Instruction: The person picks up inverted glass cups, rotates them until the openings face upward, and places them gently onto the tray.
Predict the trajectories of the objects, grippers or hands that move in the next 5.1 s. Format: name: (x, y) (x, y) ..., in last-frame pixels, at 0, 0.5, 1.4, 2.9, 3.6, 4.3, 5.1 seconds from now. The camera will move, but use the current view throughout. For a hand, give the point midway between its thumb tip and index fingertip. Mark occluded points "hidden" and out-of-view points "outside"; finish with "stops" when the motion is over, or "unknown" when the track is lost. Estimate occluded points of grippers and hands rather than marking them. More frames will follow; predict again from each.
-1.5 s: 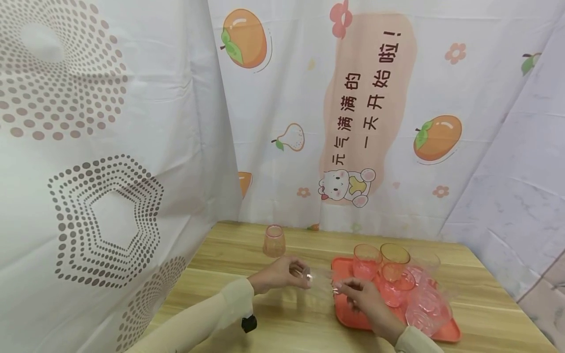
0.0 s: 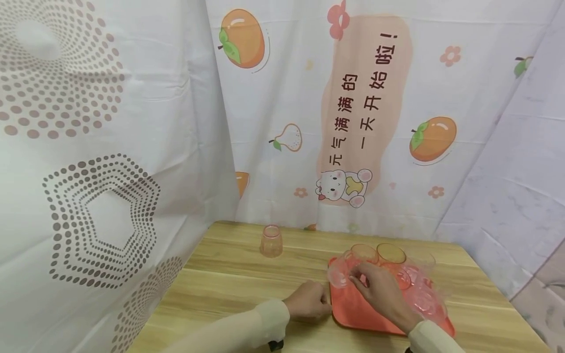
left hand: (325, 315) (332, 320) (334, 322) (333, 323) (330, 318) (303, 284) (275, 242)
right hand: (349, 282) (351, 284) (345, 286) (343, 285) (347, 303) (339, 330) (341, 332)

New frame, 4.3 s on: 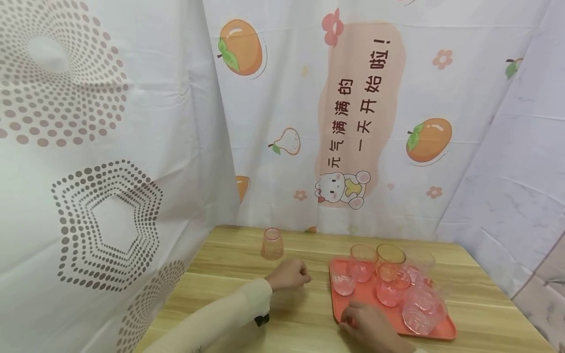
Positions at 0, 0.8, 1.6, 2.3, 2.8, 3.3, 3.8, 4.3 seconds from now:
left hand: (304, 285) (276, 244) (268, 236) (270, 240) (271, 241) (272, 239) (271, 242) (268, 244)

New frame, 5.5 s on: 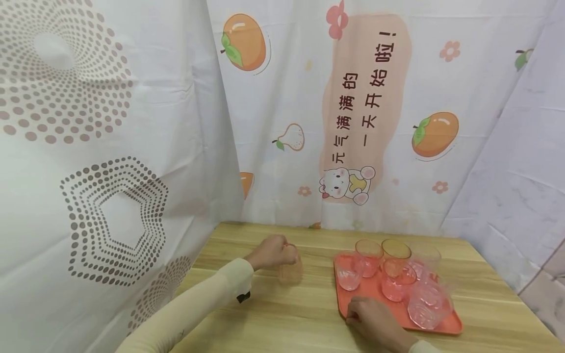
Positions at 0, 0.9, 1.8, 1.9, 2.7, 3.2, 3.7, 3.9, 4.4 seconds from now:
pink-tinted glass cup: (290, 267) (302, 282) (319, 289) (321, 289) (329, 292) (345, 296) (361, 296) (362, 296) (366, 297)
left hand: (286, 258) (301, 273) (308, 279) (309, 280) (312, 297) (317, 306) (327, 309) (331, 310) (335, 314)
right hand: (347, 327) (345, 325) (333, 310) (333, 307) (343, 298) (355, 308) (367, 307) stops

